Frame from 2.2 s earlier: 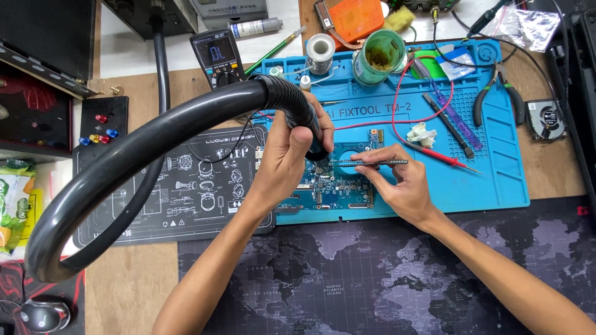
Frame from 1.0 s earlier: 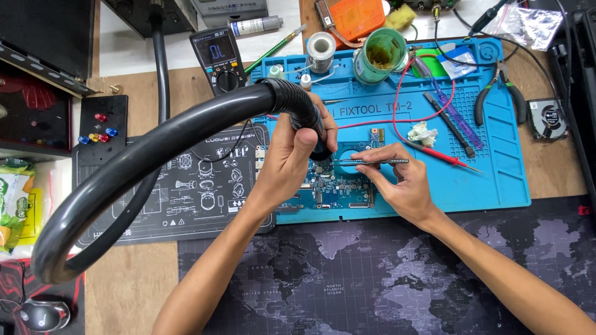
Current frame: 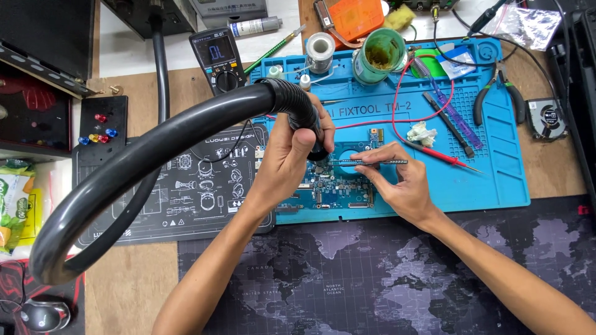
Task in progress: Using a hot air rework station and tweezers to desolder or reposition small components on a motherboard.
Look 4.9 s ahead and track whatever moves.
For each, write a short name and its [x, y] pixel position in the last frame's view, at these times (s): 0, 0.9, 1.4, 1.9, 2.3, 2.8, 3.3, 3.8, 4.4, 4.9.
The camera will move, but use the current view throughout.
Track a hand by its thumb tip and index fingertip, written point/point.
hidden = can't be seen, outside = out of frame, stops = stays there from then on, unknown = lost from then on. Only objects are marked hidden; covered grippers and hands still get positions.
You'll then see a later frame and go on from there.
left hand: [309, 132]/[328, 118] [308, 130]/[327, 116] [304, 128]/[323, 115] [296, 129]/[319, 115] stops

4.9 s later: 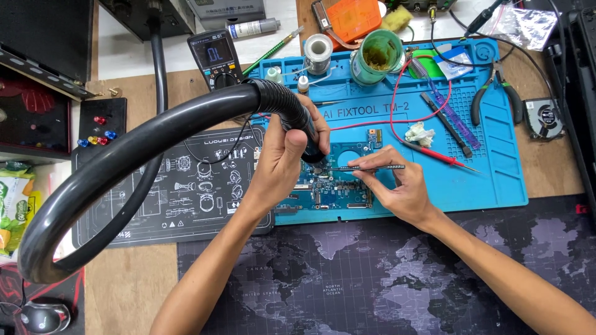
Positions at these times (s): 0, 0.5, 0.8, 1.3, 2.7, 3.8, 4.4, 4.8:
black hot air gun with hose: [293, 113] [293, 113] [291, 113] [277, 116] [282, 91] [274, 87] [277, 103] [288, 100]
metal tweezers: [367, 167] [367, 168] [366, 168] [396, 147] [416, 80] [399, 94] [377, 158] [374, 152]
left hand: [297, 133]/[319, 119] [297, 133]/[319, 118] [295, 134]/[318, 118] [246, 122]/[286, 99] [257, 104]/[277, 81] [245, 103]/[267, 76] [257, 109]/[282, 92] [286, 116]/[309, 101]
right hand: [355, 173]/[361, 169] [354, 174]/[360, 169] [354, 173]/[360, 169] [378, 150]/[388, 144] [402, 83]/[413, 75] [387, 98]/[397, 89] [363, 167]/[373, 160] [364, 159]/[372, 152]

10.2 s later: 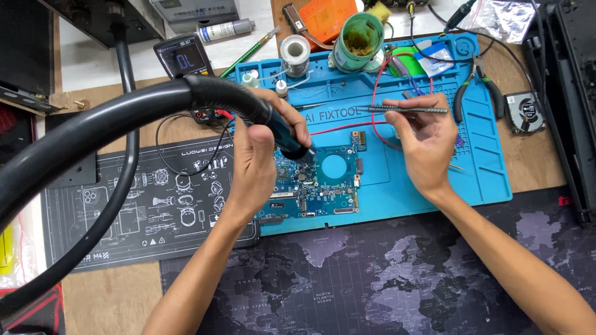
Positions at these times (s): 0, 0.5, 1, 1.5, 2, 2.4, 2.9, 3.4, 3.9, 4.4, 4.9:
black hot air gun with hose: [264, 114] [255, 111] [252, 110] [244, 111] [250, 112] [255, 113] [258, 115] [257, 114] [258, 114] [259, 113] [280, 129]
metal tweezers: [404, 110] [379, 93] [376, 91] [382, 103] [355, 162] [352, 162] [351, 163] [353, 161] [354, 160] [358, 158] [360, 146]
left hand: [259, 130]/[284, 110] [241, 128]/[260, 96] [235, 127]/[255, 97] [224, 129]/[249, 96] [239, 125]/[267, 105] [245, 125]/[272, 108] [248, 125]/[273, 107] [245, 123]/[272, 105] [248, 124]/[274, 106] [250, 127]/[277, 111] [283, 152]/[301, 128]
right hand: [387, 113]/[403, 106] [369, 96]/[377, 91] [365, 95]/[375, 88] [367, 109]/[378, 100] [343, 170]/[351, 163] [341, 170]/[349, 163] [341, 171]/[349, 163] [343, 169]/[351, 161] [343, 168]/[351, 161] [347, 165]/[356, 159] [350, 155]/[356, 143]

